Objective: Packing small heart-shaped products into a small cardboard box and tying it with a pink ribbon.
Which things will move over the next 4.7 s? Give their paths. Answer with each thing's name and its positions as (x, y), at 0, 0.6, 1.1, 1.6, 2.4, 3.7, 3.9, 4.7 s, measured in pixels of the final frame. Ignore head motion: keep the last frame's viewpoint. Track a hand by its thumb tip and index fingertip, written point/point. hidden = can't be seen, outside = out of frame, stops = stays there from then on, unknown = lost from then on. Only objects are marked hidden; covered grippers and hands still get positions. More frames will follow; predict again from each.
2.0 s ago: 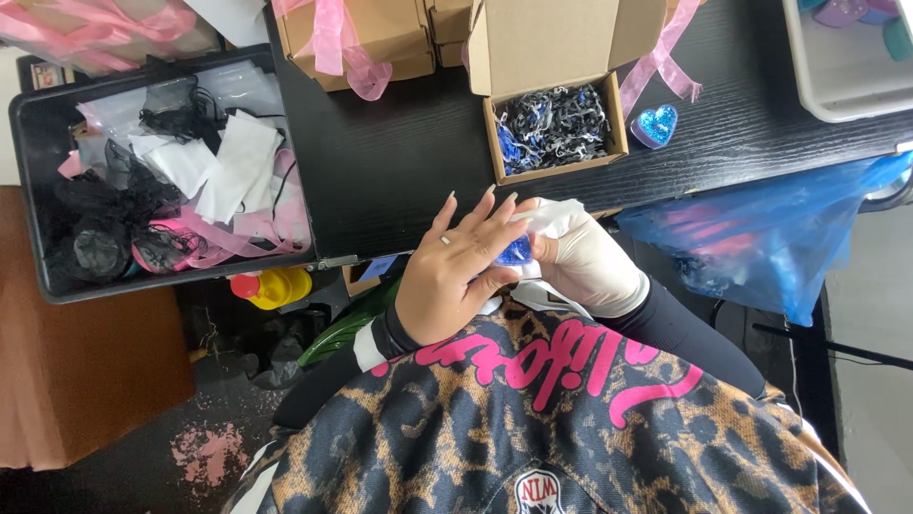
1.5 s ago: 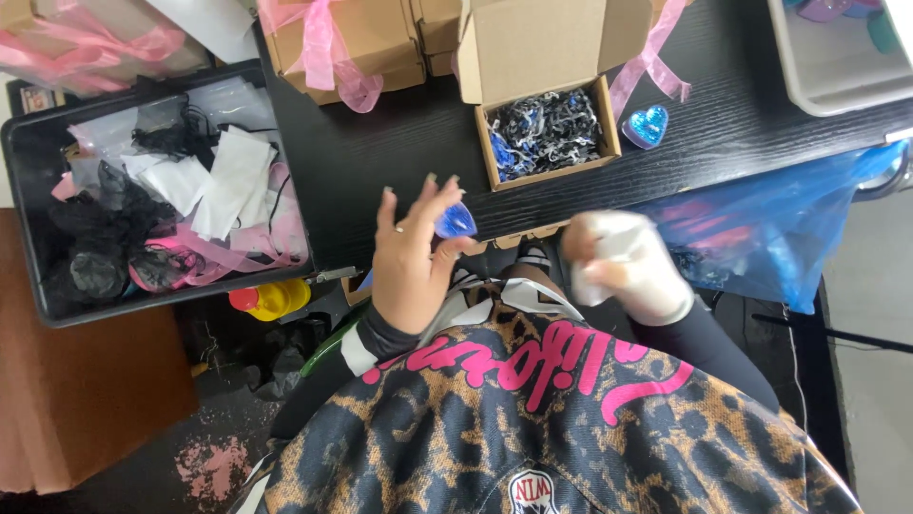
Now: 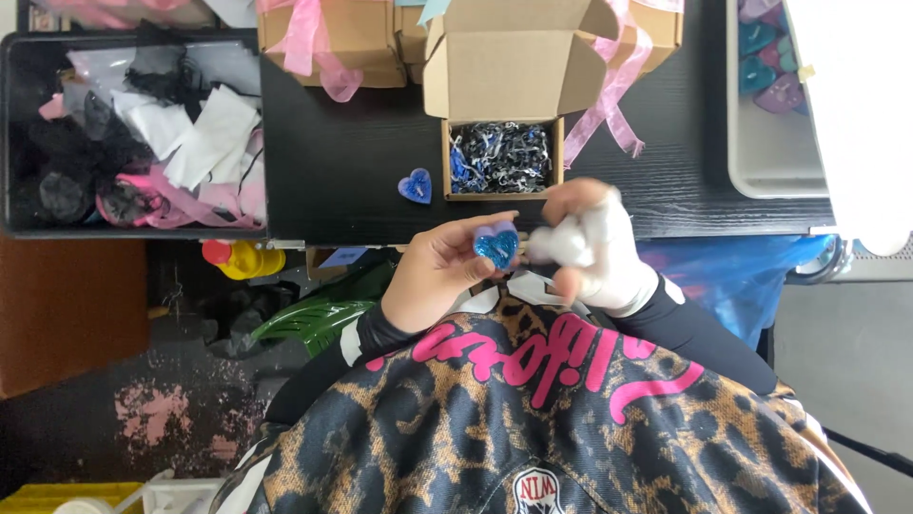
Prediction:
turquoise glitter heart candle: (496, 246) (496, 264) (483, 227) (501, 249) (516, 261) (454, 254) (438, 249) (423, 212)
white wiping tissue: (561, 243) (523, 243) (532, 284) (548, 214) (540, 239) (698, 112) (701, 107) (743, 144)
left hand: (495, 263)/(509, 215) (489, 285)/(468, 181) (494, 255)/(473, 178) (505, 279)/(509, 220) (511, 295)/(527, 234) (477, 275)/(451, 221) (461, 265)/(433, 217) (441, 230)/(418, 191)
right hand: (541, 291)/(554, 235) (521, 247)/(506, 243) (549, 250)/(541, 266) (561, 232)/(537, 195) (532, 270)/(511, 255) (681, 162)/(708, 132) (690, 159)/(707, 128) (560, 215)/(552, 213)

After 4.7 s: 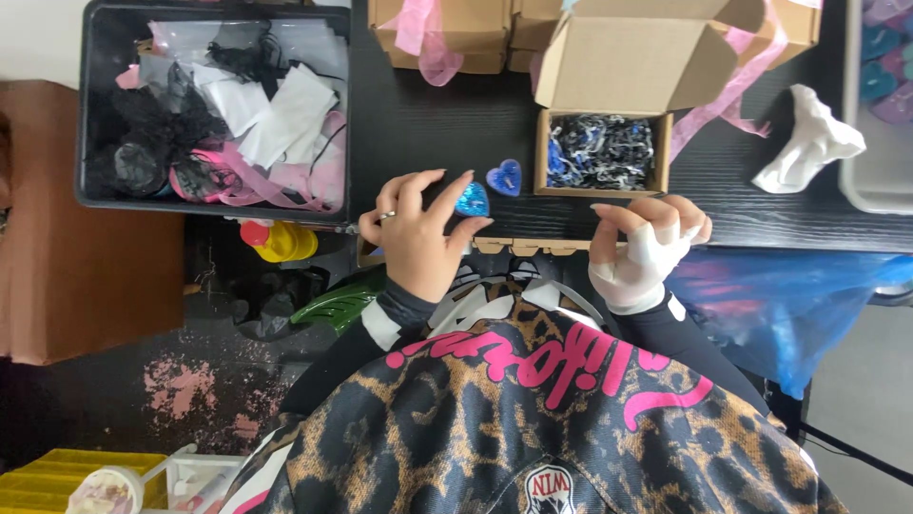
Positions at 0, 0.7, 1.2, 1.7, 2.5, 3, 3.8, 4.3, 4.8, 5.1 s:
turquoise glitter heart candle: (471, 201) (498, 206) stops
black organza pouch: hidden hidden hidden hidden (437, 192) (485, 246) (554, 226) (545, 225) (496, 260) (502, 249)
black organza pouch: hidden hidden hidden hidden hidden hidden (235, 85) (260, 123) (384, 217) (425, 217)
left hand: (486, 222)/(468, 180) (271, 143)/(230, 123) (251, 122)/(232, 121) (263, 75)/(233, 66) (397, 188)/(446, 183) (456, 218)/(489, 246) (171, 88)/(205, 68) (270, 132)/(249, 93) (356, 182)/(371, 211) (409, 198)/(445, 148)
right hand: (608, 217)/(601, 214) (611, 208)/(616, 205) (614, 207)/(616, 202) (607, 209)/(609, 207) (532, 248)/(539, 253) (505, 256)/(506, 264) (543, 248)/(565, 255) (538, 250)/(558, 253) (519, 274)/(541, 269) (515, 283)/(526, 273)

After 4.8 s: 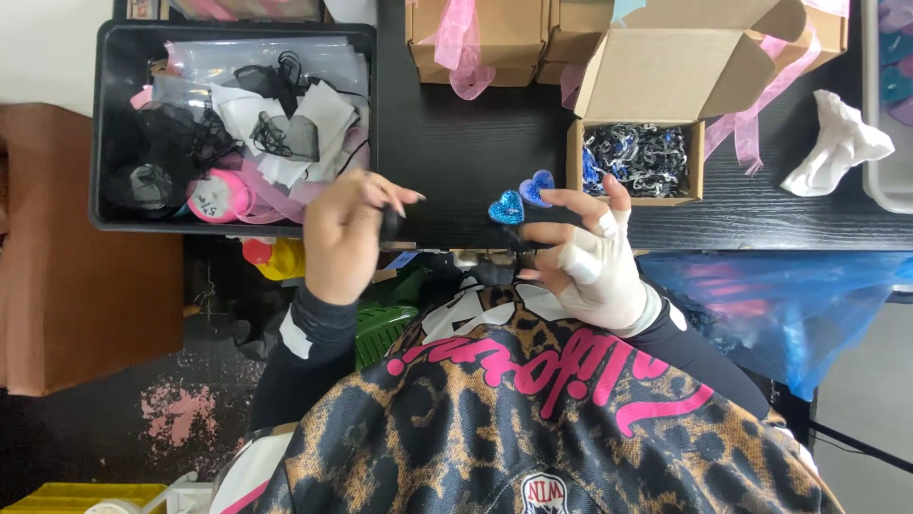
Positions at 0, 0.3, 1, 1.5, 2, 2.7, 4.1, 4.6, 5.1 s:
turquoise glitter heart candle: (506, 208) (506, 208) (506, 208) (541, 223) (577, 237) (552, 232) (505, 227) stops
black organza pouch: (499, 260) (506, 249) (478, 270) (447, 234) (503, 232) (521, 249) (508, 212) stops
black organza pouch: (388, 220) (428, 219) hidden hidden hidden hidden hidden hidden hidden
left hand: (360, 186)/(375, 215) (413, 201)/(447, 150) (494, 303)/(511, 236) (450, 259)/(459, 192) (508, 250)/(514, 179) (517, 252)/(539, 194) (505, 190)/(515, 169) (493, 187)/(491, 181) (472, 177)/(471, 182)
right hand: (523, 272)/(544, 267) (519, 281)/(530, 271) (527, 292)/(516, 276) (535, 224)/(479, 192) (555, 264)/(576, 214) (543, 267)/(564, 212) (517, 226)/(511, 201) (553, 220)/(564, 207) (585, 241)/(593, 225)

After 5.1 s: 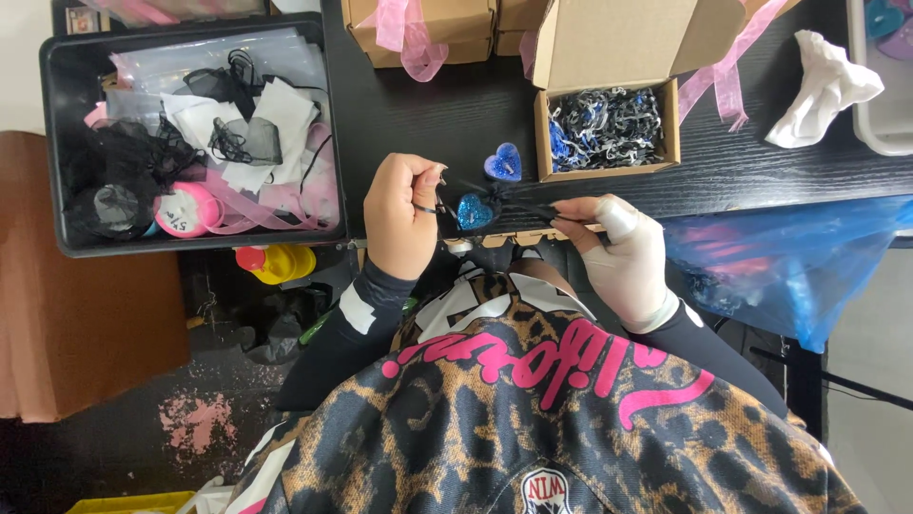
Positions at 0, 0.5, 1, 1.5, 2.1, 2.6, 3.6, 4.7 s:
turquoise glitter heart candle: (474, 213) (488, 207) (482, 206) (469, 230) (489, 232) (512, 161) (487, 134) (474, 142)
black organza pouch: (479, 204) (485, 198) (486, 194) (477, 220) (494, 228) (523, 159) (492, 130) (480, 141)
open cardboard box with shredded paper: (608, 130) (608, 130) (608, 130) (608, 130) (608, 130) (608, 130) (608, 130) (511, 145)
left hand: (432, 166)/(432, 171) (453, 198)/(441, 164) (506, 224)/(470, 175) (497, 233)/(468, 204) (494, 235)/(493, 213) (514, 232)/(451, 175) (486, 242)/(458, 203) (487, 206)/(492, 197)
right hand: (557, 222)/(562, 204) (501, 196)/(526, 188) (502, 197)/(513, 189) (528, 205)/(546, 185) (494, 256)/(490, 192) (519, 194)/(534, 145) (496, 132)/(505, 106) (490, 180)/(486, 119)

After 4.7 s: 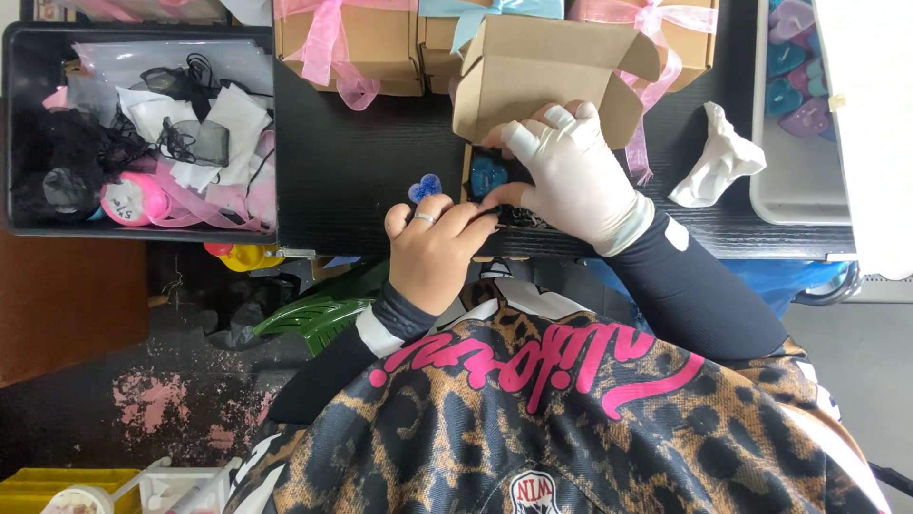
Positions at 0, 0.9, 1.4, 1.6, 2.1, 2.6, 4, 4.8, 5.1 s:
turquoise glitter heart candle: (488, 176) (489, 192) (495, 199) (494, 200) (598, 180) stops
black organza pouch: (488, 170) (489, 186) (494, 192) (492, 192) (502, 189) (598, 170) stops
black organza pouch: hidden hidden hidden hidden hidden (415, 277) (493, 311) (534, 323) (502, 308)
open cardboard box with shredded paper: (525, 183) (525, 203) (641, 173) stops
left hand: (484, 228)/(489, 219) (477, 234)/(491, 228) (477, 233)/(491, 224) (477, 232)/(491, 223) (466, 243)/(489, 217) (336, 246)/(404, 187) (498, 304)/(483, 262) (504, 305)/(489, 301) (521, 284)/(504, 277)
right hand: (488, 203)/(489, 144) (511, 195)/(486, 157) (520, 209)/(491, 185) (518, 209)/(488, 184) (542, 200)/(516, 166) (498, 293)/(505, 247) (504, 296)/(515, 281) (540, 295)/(534, 273) (521, 303)/(530, 276)

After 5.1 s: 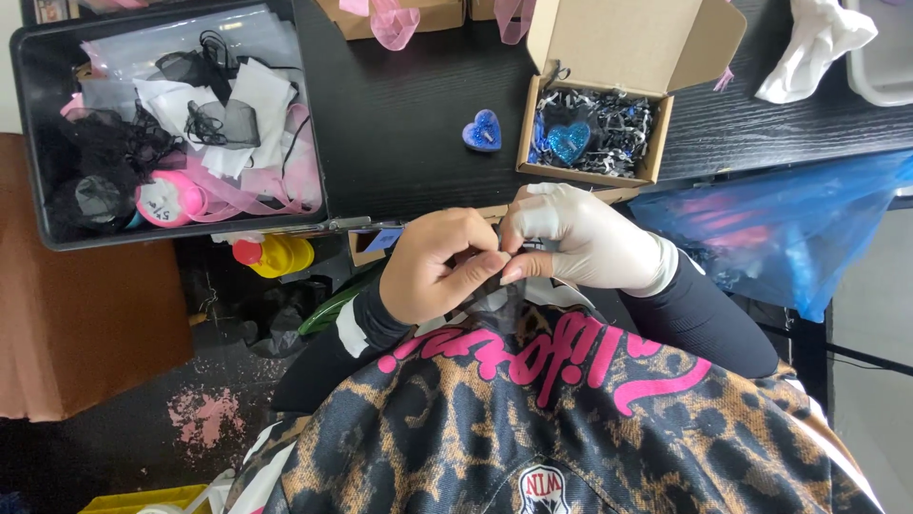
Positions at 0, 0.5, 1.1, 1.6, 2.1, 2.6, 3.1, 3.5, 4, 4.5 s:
dark blue heart candle: (482, 131) (482, 131) (482, 131) (482, 131) (482, 131) (456, 165) (457, 181) (471, 177) (506, 223) (485, 214)
black organza pouch: (488, 290) (490, 250) (479, 268) (443, 242) (445, 206) (466, 216) (461, 213) (450, 205) (477, 227) (481, 223)
left hand: (503, 264)/(487, 258) (470, 265)/(449, 203) (411, 270)/(464, 178) (459, 262)/(453, 177) (452, 219)/(434, 142) (459, 225)/(462, 159) (462, 226)/(451, 149) (458, 220)/(437, 135) (471, 232)/(483, 161) (478, 230)/(480, 149)
right hand: (508, 284)/(515, 255) (523, 233)/(554, 231) (513, 310)/(508, 285) (531, 230)/(545, 207) (523, 200)/(521, 158) (513, 157)/(484, 128) (490, 202)/(463, 151) (492, 197)/(471, 149) (496, 261)/(512, 204) (480, 254)/(494, 179)

